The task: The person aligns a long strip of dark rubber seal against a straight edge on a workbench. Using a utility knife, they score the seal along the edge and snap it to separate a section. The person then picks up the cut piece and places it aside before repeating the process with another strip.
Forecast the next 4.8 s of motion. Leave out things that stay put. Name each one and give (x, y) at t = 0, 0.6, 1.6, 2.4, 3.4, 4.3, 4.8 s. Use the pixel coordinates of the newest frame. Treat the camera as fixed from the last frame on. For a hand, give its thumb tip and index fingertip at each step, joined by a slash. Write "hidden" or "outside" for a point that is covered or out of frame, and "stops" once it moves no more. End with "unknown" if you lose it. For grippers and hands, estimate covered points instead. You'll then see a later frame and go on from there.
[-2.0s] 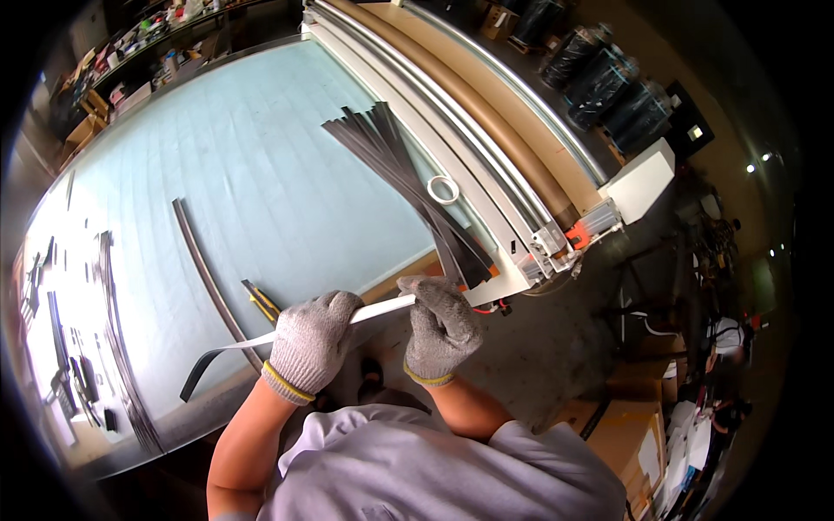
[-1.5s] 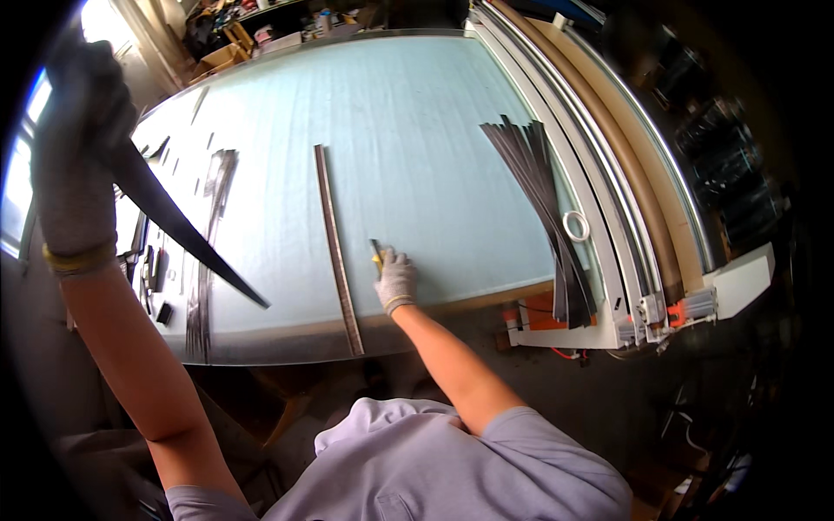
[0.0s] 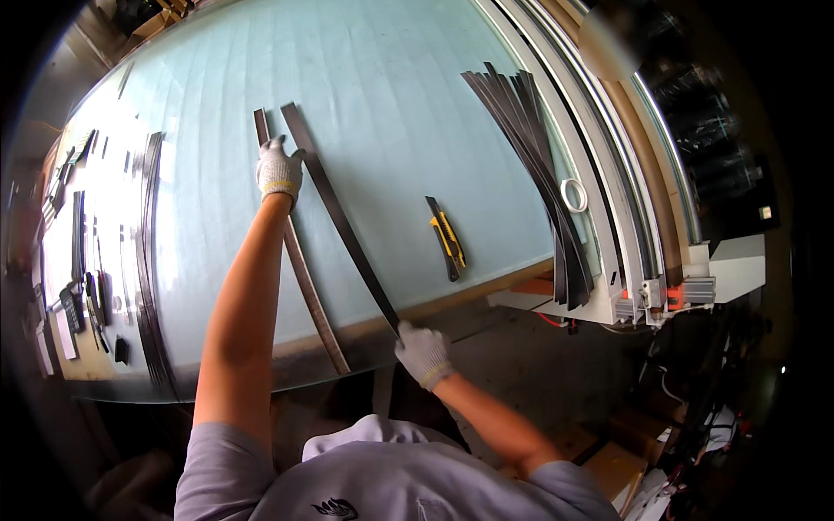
long dark rubber seal strip: (343, 228) (313, 146) (329, 184) (318, 167) (319, 178) stops
brown metal straight edge: (292, 247) (294, 245) (316, 257) (325, 243) (325, 246) stops
left hand: (302, 150)/(280, 137) (318, 185)/(313, 154) (322, 190)/(318, 157) (305, 164)/(308, 153) stops
right hand: (401, 339)/(407, 335) (341, 247)/(350, 240) (381, 371)/(390, 348) (381, 341)/(400, 337) (379, 355)/(399, 343) (375, 364)/(388, 347) (377, 365)/(391, 348)

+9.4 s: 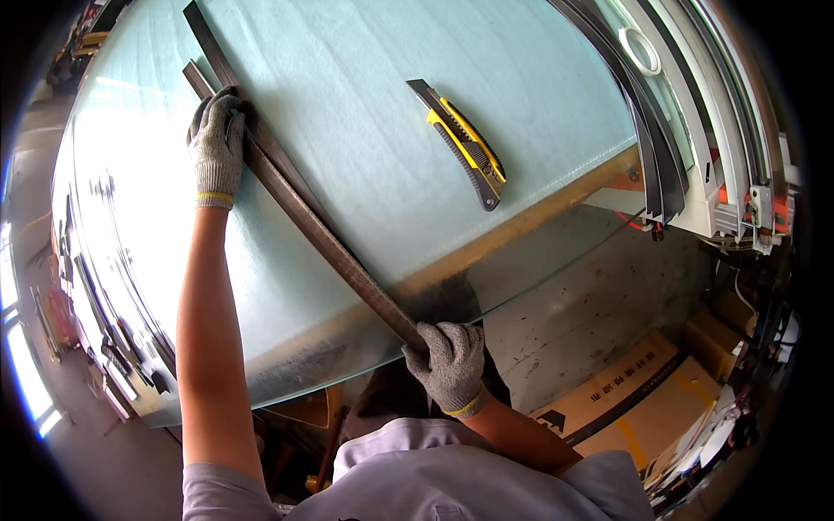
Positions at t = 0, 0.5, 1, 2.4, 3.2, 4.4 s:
brown metal straight edge: (298, 215) (298, 213) (298, 208) (301, 193) (304, 180) (304, 180)
yellow and black utility knife: (463, 142) (463, 142) (463, 142) (464, 135) (320, 143) (381, 264)
left hand: (235, 115)/(230, 99) (238, 114)/(235, 101) (238, 115)/(236, 98) (304, 216)/(266, 176) (361, 264)/(296, 180) (361, 252)/(300, 182)
right hand: (409, 346)/(420, 325) (408, 346)/(420, 325) (409, 346)/(420, 324) (477, 184)/(505, 147) (342, 170)/(315, 110) (406, 284)/(375, 232)

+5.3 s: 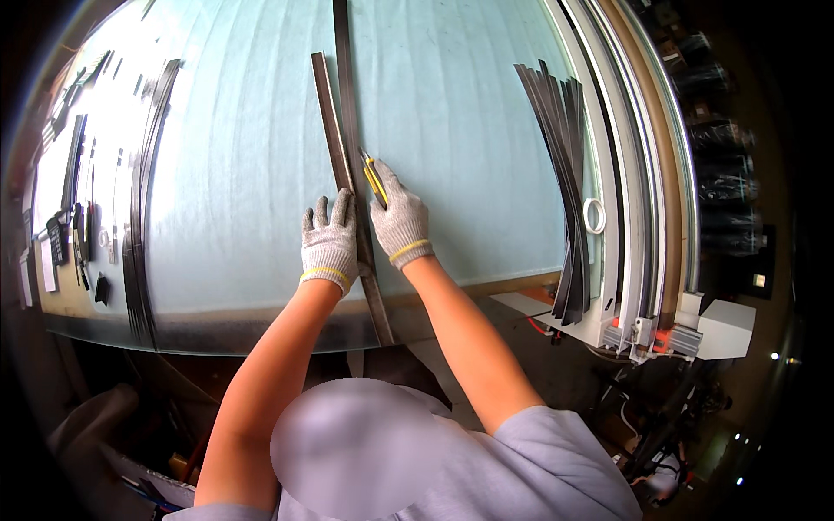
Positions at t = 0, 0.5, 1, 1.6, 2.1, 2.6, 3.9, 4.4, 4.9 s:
yellow and black utility knife: (375, 181) (364, 187) (387, 285) (395, 207) (363, 181) (380, 262) (364, 186) (381, 267) (416, 254)
right hand: (378, 202)/(381, 163) (366, 208)/(365, 169) (392, 310)/(390, 269) (394, 232)/(401, 192) (367, 203)/(365, 163) (384, 282)/(382, 243) (366, 207)/(365, 167) (383, 290)/(384, 251) (411, 278)/(423, 240)

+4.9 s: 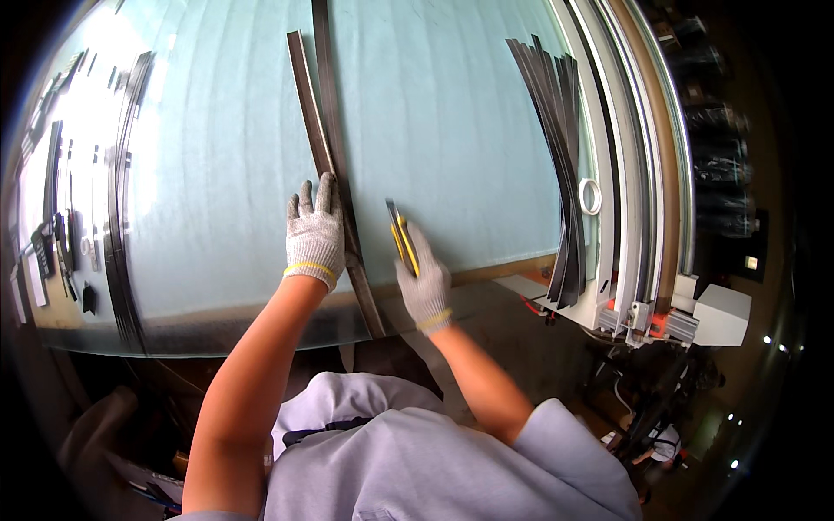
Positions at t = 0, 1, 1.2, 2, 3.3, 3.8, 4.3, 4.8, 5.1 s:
yellow and black utility knife: (404, 241) (353, 211) (367, 252) (349, 166) (405, 232) (342, 159) (354, 219) (431, 271) (353, 176)
right hand: (400, 266)/(411, 226) (356, 234)/(356, 191) (371, 277)/(371, 235) (352, 188)/(354, 145) (399, 254)/(413, 215) (346, 182)/(346, 140) (360, 244)/(358, 201) (419, 289)/(434, 255) (354, 198)/(361, 156)

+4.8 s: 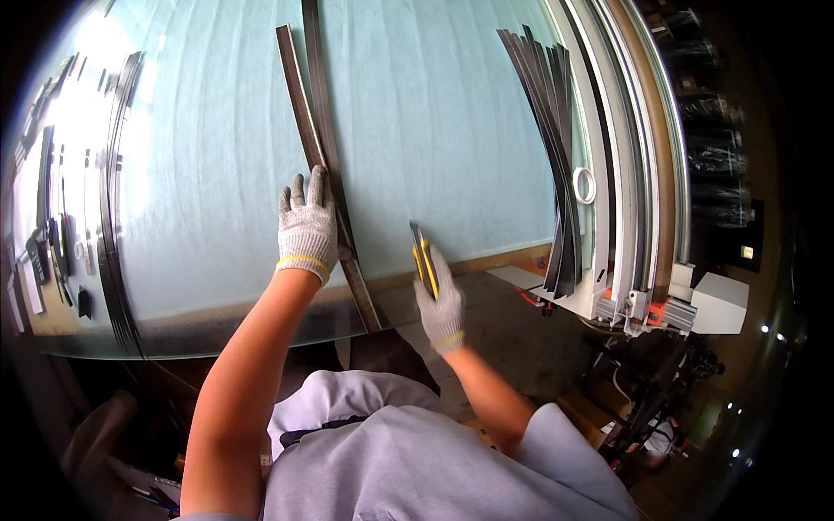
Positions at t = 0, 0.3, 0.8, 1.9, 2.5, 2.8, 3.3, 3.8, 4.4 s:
brown metal straight edge: (319, 176) (319, 176) (319, 176) (319, 176) (319, 176) (319, 176) (319, 176) (320, 176) (335, 189)
yellow and black utility knife: (425, 263) (345, 169) (339, 190) (373, 183) (326, 138) (336, 182) (377, 223) (446, 238) (446, 238)
left hand: (337, 249)/(320, 180) (334, 235)/(325, 181) (329, 224)/(324, 181) (340, 253)/(321, 174) (340, 250)/(327, 176) (335, 232)/(325, 178) (336, 245)/(322, 176) (338, 247)/(317, 184) (342, 266)/(341, 259)
right hand: (414, 282)/(427, 246) (346, 191)/(352, 149) (343, 212)/(342, 168) (371, 207)/(382, 165) (332, 162)/(332, 123) (344, 205)/(342, 162) (380, 237)/(390, 200) (367, 295)/(381, 263) (371, 333)/(375, 315)

